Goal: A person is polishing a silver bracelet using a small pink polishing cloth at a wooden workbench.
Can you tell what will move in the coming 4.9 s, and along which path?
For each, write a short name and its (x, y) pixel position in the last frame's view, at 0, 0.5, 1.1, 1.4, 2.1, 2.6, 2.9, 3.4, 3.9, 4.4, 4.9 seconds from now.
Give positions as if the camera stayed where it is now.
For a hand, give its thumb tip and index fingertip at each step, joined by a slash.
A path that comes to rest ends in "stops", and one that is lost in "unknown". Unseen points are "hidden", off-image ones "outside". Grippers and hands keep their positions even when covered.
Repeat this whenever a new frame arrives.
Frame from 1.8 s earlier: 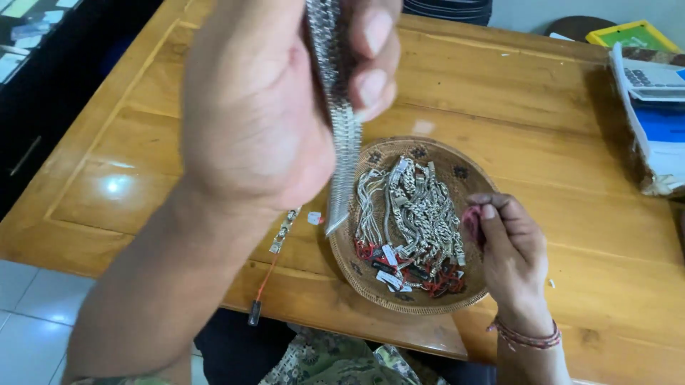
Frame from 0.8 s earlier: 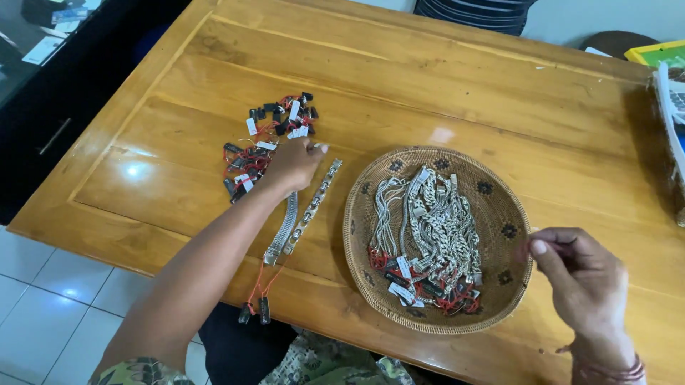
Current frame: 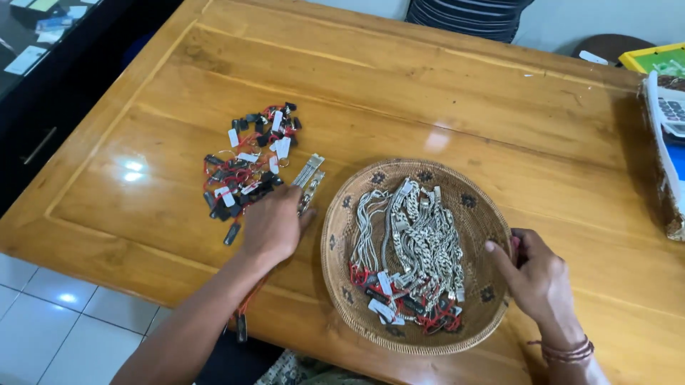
wide silver mesh bracelet: (298, 187) (287, 202) (263, 234) (269, 229) (287, 222) (300, 200) stops
pink polishing cloth: (515, 246) (514, 244) hidden hidden hidden hidden hidden (546, 225) (449, 196) (501, 193) (510, 189)
slim silver chain bracelet: (386, 228) (386, 228) (386, 228) (386, 228) (386, 228) (386, 228) (391, 217) (400, 199) (430, 186) (462, 200) (479, 194)
left hand: (314, 209)/(298, 202) (276, 215)/(267, 207) (278, 200)/(300, 184) (286, 201)/(303, 192) (303, 190)/(315, 173) (335, 191)/(339, 174) (412, 229)/(390, 225) (400, 227)/(387, 228) (426, 196)/(432, 201) (411, 229)/(418, 230) (425, 235)/(430, 234)
right hand: (489, 249)/(509, 261) (499, 243)/(506, 262) (503, 242)/(511, 262) (504, 247)/(505, 254) (513, 243)/(515, 252) (509, 238)/(509, 247) (510, 238)/(511, 248) (550, 235)/(545, 218) (444, 200)/(442, 189) (501, 188)/(499, 179) (510, 180)/(511, 176)

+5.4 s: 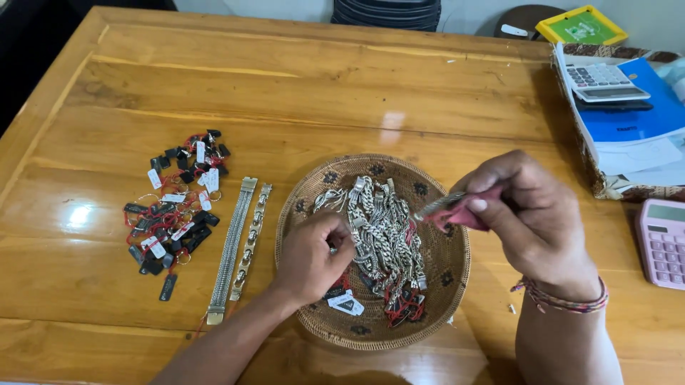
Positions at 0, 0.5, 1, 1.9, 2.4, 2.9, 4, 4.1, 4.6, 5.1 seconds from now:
pink polishing cloth: (462, 212) (406, 221) (361, 249) (353, 244) (349, 248) (353, 241) (352, 242) (363, 245) (355, 247) (352, 247)
slim silver chain bracelet: (437, 207) (370, 223) (354, 237) hidden hidden hidden hidden (356, 251) (349, 246) hidden
left hand: (349, 240)/(349, 249) (366, 256)/(382, 244) (350, 247)/(354, 263) (342, 240)/(339, 257) (348, 254)/(359, 257) (353, 250)/(349, 263) (348, 253)/(339, 267) (349, 249)/(341, 250) (339, 246)/(344, 256) (349, 251)/(352, 261)
right hand: (472, 202)/(477, 193) (408, 213)/(406, 203) (357, 247)/(349, 236) (356, 239)/(346, 251) (348, 243)/(345, 263) (354, 235)/(332, 232) (354, 247)/(355, 259) (357, 253)/(349, 251) (351, 253)/(346, 223) (351, 253)/(354, 249)

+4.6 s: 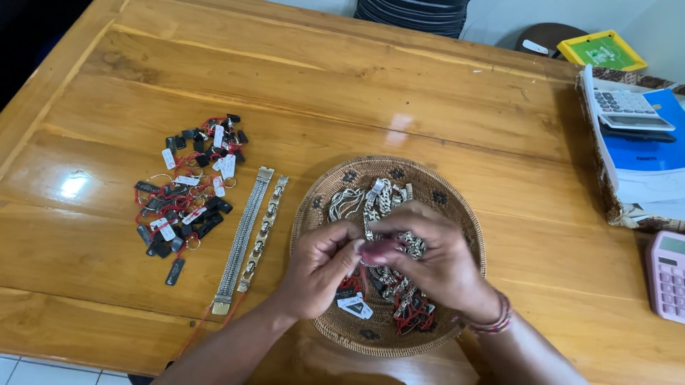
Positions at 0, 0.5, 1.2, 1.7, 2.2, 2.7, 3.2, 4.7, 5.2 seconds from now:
pink polishing cloth: (380, 251) (376, 251) (377, 273) (384, 275) (383, 278) (397, 287) (382, 284) (396, 256) (361, 271)
slim silver chain bracelet: (364, 248) hidden hidden hidden hidden (382, 261) (373, 254) (363, 257) (365, 253)
left hand: (361, 248)/(364, 259) (374, 255)/(375, 265) (368, 255)/(370, 276) (376, 263)/(379, 276) (380, 269)/(373, 266) (375, 264)/(377, 254) (376, 260)/(372, 260) (356, 239)/(354, 250) (362, 248)/(361, 266)
right hand: (374, 257)/(374, 226) (375, 257)/(377, 253) (379, 268)/(371, 269) (388, 268)/(377, 275) (388, 268)/(382, 282) (387, 276)/(376, 275) (383, 261)/(380, 286) (390, 254)/(386, 253) (364, 258)/(365, 242)

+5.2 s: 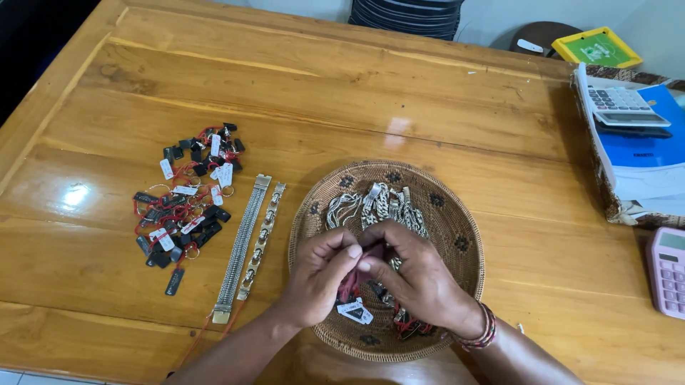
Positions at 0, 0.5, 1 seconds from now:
pink polishing cloth: (359, 276) (365, 282) (376, 282)
right hand: (360, 263)/(361, 246) (374, 266)/(365, 272) (376, 258)/(374, 279)

